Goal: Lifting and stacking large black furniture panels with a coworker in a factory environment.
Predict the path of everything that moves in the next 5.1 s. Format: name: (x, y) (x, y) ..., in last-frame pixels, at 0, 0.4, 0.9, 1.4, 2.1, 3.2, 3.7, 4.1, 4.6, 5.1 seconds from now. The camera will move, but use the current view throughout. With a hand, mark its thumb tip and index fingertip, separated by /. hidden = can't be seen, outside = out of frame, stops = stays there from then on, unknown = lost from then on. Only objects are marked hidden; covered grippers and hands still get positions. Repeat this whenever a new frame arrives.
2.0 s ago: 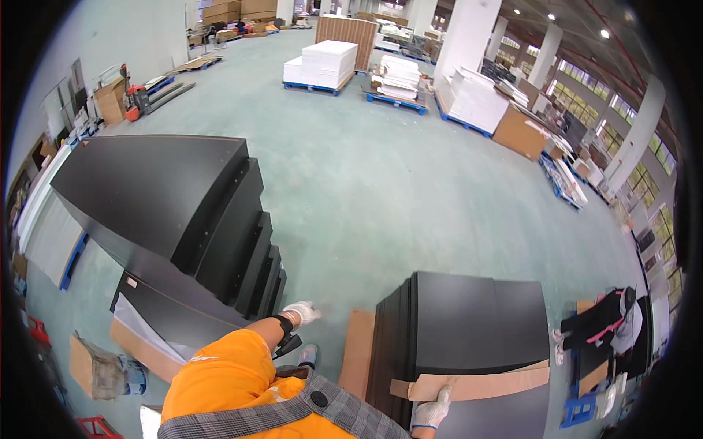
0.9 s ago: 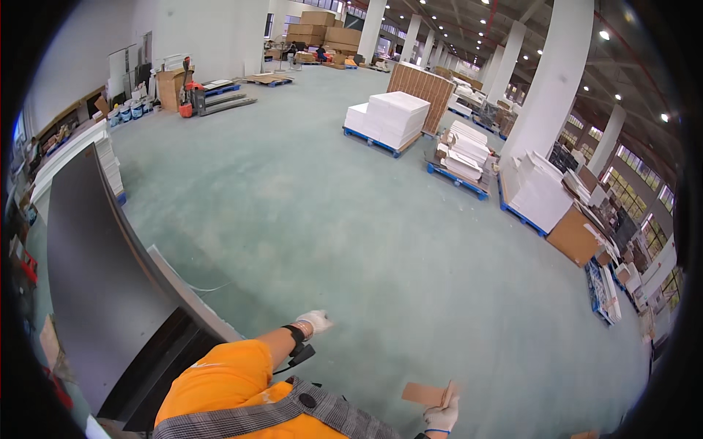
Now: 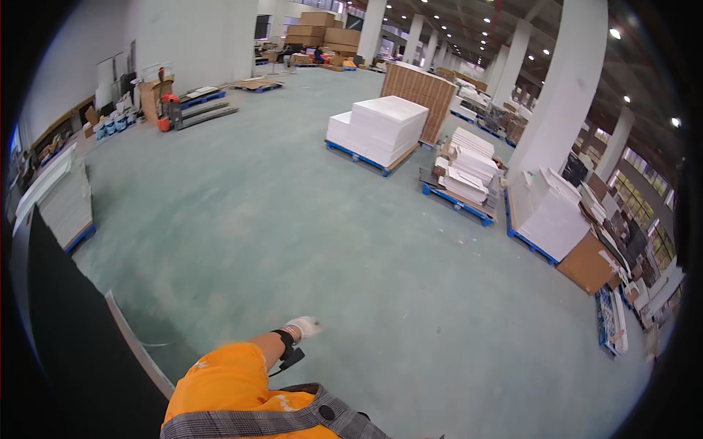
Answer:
brown cardboard strip: outside (462, 417) (527, 263) (500, 219) (469, 249) stops
left hand: (319, 330)/(313, 327) (349, 315)/(339, 318) (387, 280)/(377, 281) (431, 238)/(423, 241) (486, 281)/(483, 281) outside unknown
right hand: (449, 434)/(440, 430) (460, 424)/(462, 424) (541, 264)/(532, 261) (507, 300)/(507, 306) (408, 417)/(404, 412) (254, 363)/(253, 354) (207, 404)/(205, 395) outside unknown

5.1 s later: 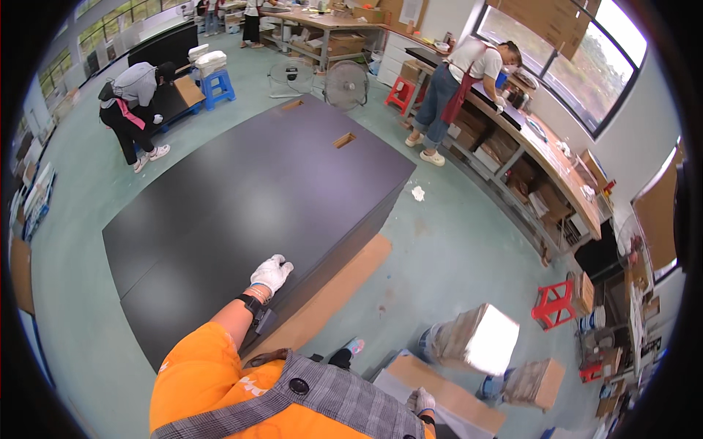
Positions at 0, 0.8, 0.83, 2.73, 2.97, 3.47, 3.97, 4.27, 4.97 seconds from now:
large black slotted panel: (267, 228) (267, 228) (267, 228) (312, 260) (322, 257) (336, 247) (350, 239) (357, 242) (362, 254)
left hand: (291, 266)/(281, 260) (359, 171)/(347, 159) (359, 167)/(347, 155) (342, 268)/(332, 293) (331, 279)/(330, 305) (355, 272)/(356, 273) (383, 248)/(386, 249) (391, 245)/(396, 247) (366, 210)/(366, 220)
right hand: (421, 387)/(412, 393) (463, 302)/(462, 303) (463, 293)/(461, 296) (431, 192)/(430, 201) (441, 189)/(441, 196) (453, 172)/(452, 178) (452, 177)/(445, 184) (444, 184)/(436, 194) (442, 184)/(433, 194)

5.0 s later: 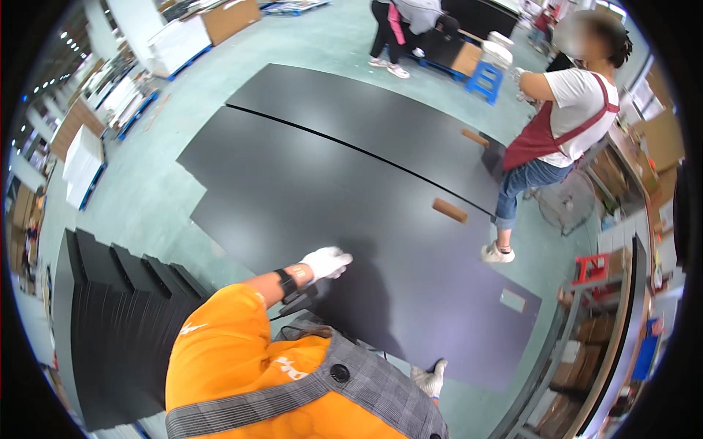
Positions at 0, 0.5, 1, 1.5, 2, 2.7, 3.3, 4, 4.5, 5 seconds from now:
large black slotted panel: (357, 291) (337, 267) (334, 255) (333, 254) (330, 244) (331, 245) (331, 245) (327, 245) (332, 247) (368, 266)
left hand: (351, 259)/(346, 264) (368, 217)/(364, 195) (367, 220)/(364, 201) (371, 217)/(364, 206) (382, 217)/(370, 206) (384, 214)/(372, 204) (384, 214)/(372, 203) (382, 214)/(370, 204) (379, 210)/(365, 203) (360, 192)/(341, 193)
right hand: (449, 360)/(436, 353) (431, 358)/(416, 360) (412, 307)/(398, 312) unknown

